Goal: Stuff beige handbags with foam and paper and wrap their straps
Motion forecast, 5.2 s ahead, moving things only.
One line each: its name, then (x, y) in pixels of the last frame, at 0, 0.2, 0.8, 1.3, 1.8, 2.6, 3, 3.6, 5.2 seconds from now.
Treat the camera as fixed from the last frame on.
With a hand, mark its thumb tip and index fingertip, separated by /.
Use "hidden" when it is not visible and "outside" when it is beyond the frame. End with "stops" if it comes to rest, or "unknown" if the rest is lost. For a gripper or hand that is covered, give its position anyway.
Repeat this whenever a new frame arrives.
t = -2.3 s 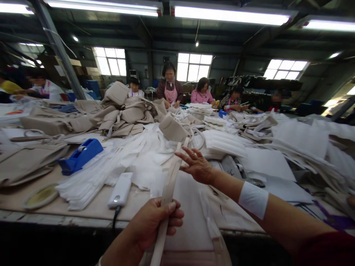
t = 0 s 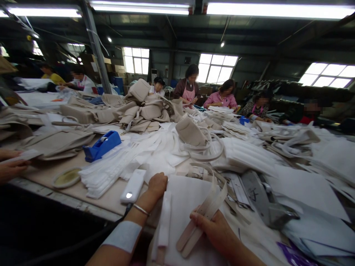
beige handbag straps: (207, 211) (207, 212) (205, 211) (204, 209) (204, 203) (189, 160) (194, 165) (186, 177) (204, 186)
thin white strap sleeve: (162, 173) (162, 172) (161, 176) (158, 175) (159, 176) (162, 176) (163, 176) (165, 175) (69, 230)
left hand: (169, 182)/(166, 181) (166, 178)/(163, 179) (159, 171)/(158, 174) (156, 170)/(157, 171) (156, 163)/(157, 167) (165, 167)/(165, 169) unknown
right hand: (193, 214)/(193, 219) (194, 214)/(193, 220) (192, 214)/(192, 217) (191, 213)/(192, 218) (193, 202)/(191, 210) (174, 168)/(173, 168) (183, 167)/(181, 170) (185, 168)/(180, 169) (197, 181)/(191, 185)

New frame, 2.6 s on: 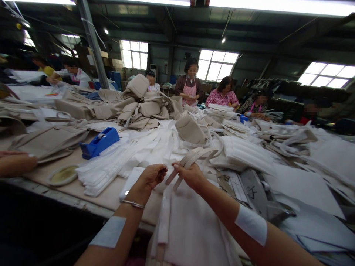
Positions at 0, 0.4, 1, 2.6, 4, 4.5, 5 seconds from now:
beige handbag straps: (190, 159) (195, 164) (187, 176) (206, 185) (214, 188) (214, 184) (225, 183)
thin white strap sleeve: (163, 176) (165, 176) (169, 176) (112, 201) (170, 208) (178, 202) (188, 201)
right hand: (175, 167)/(173, 167) (184, 166)/(181, 168) (186, 167)/(181, 168) (200, 181)/(192, 184) (199, 193)/(206, 198) (196, 193)/(204, 201) (206, 187)/(205, 187)

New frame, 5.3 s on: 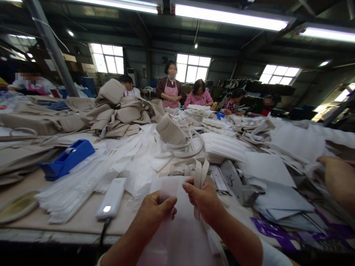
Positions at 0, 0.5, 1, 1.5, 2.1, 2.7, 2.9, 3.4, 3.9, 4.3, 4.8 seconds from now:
beige handbag straps: (200, 177) (198, 173) (199, 176) (198, 175) (213, 171) (211, 173) (208, 173) (193, 181) stops
thin white strap sleeve: (165, 203) (164, 209) (149, 211) (162, 213) (162, 235) (160, 233) (164, 227) (167, 217) (163, 217) (163, 218) (165, 214)
left hand: (176, 197)/(173, 205) (173, 195)/(173, 204) (156, 183)/(158, 182) (172, 197)/(172, 202) (177, 205)/(167, 217) (173, 196)/(167, 213) (175, 201)/(174, 202) (177, 201)/(180, 209) (173, 200)/(171, 208) (175, 196)/(167, 208) (172, 197)/(173, 189)
right hand: (183, 184)/(187, 187) (179, 188)/(184, 190) (183, 183)/(186, 187) (184, 185)/(182, 193) (205, 175)/(198, 179) (202, 176)/(200, 183) (198, 179)/(196, 187) (183, 201)/(180, 200) (179, 199)/(178, 202) stops

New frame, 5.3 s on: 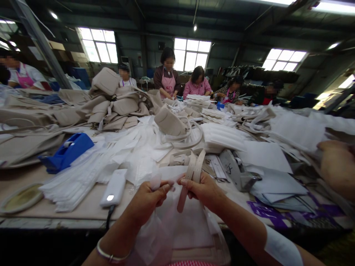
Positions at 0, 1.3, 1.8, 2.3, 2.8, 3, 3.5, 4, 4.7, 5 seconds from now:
beige handbag straps: (194, 170) (191, 172) (192, 173) (208, 156) (205, 153) (205, 153) (194, 157) (188, 159) (185, 158) (177, 160)
thin white strap sleeve: (164, 199) (165, 200) (165, 200) (159, 210) (160, 211) (161, 210) (164, 201) (159, 206) (148, 195) (158, 196)
left hand: (170, 185)/(174, 186) (170, 182)/(170, 187) (173, 183)/(163, 194) (173, 186)/(165, 193) (174, 188)/(168, 193) (175, 188)/(168, 193) (175, 183)/(171, 192) (172, 181)/(169, 190) (162, 171)/(163, 174) (170, 180)/(175, 190)
right hand: (181, 181)/(177, 185) (179, 187)/(176, 190) (179, 188)/(177, 193) (197, 158)/(191, 163) (195, 154)/(190, 159) (194, 155)/(190, 160) (181, 168)/(179, 170) (185, 154)/(185, 161) (176, 167)/(183, 175) (169, 169)/(176, 179)

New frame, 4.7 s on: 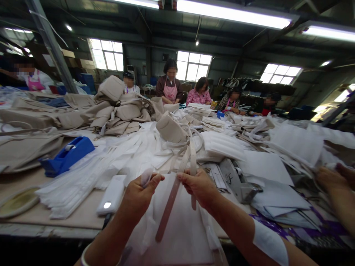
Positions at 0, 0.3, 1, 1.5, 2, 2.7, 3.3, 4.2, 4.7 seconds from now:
beige handbag straps: (186, 166) (179, 168) (179, 170) (198, 167) (179, 173) (179, 172) (174, 175) (176, 176) (177, 170)
thin white strap sleeve: (149, 203) (159, 205) (165, 211) (159, 217) (165, 214) (161, 216) (166, 219) (163, 218) (164, 224)
left hand: (163, 178)/(164, 182) (171, 189)/(175, 200) (173, 192)/(175, 191) (172, 192)/(171, 199) (171, 190)/(176, 188) (171, 194)/(171, 203) (178, 221)/(180, 220) (21, 199)/(11, 213) (120, 192)/(125, 197)
right hand: (177, 175)/(184, 184) (170, 177)/(177, 188) (175, 189)/(178, 197) (199, 163)/(192, 173) (174, 190)/(173, 195) (174, 190)/(181, 192) (169, 193)/(171, 200) (169, 195)/(174, 200) (170, 187)/(176, 195)

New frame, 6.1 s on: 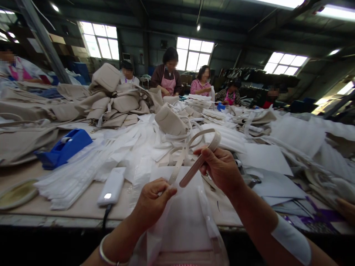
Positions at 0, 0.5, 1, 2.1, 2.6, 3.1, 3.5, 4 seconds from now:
beige handbag straps: (199, 154) (200, 150) (195, 154) (185, 163) (181, 164) (179, 161) (175, 165) (168, 169)
thin white strap sleeve: (156, 218) (159, 220) (159, 221) (160, 219) (158, 215) (155, 217) (151, 219) (146, 219)
left hand: (175, 189)/(167, 201) (177, 190)/(171, 202) (177, 191)/(174, 201) (170, 194)/(171, 188) (166, 186)/(171, 189) (163, 186)/(167, 192) (160, 188)/(163, 197) (154, 187)/(156, 200)
right hand: (203, 149)/(194, 155) (197, 149)/(189, 154) (190, 160)/(183, 164) (182, 160)/(181, 159) (171, 176)/(168, 174) (168, 170)/(161, 174) (176, 151)/(160, 162) (165, 159)/(153, 168)

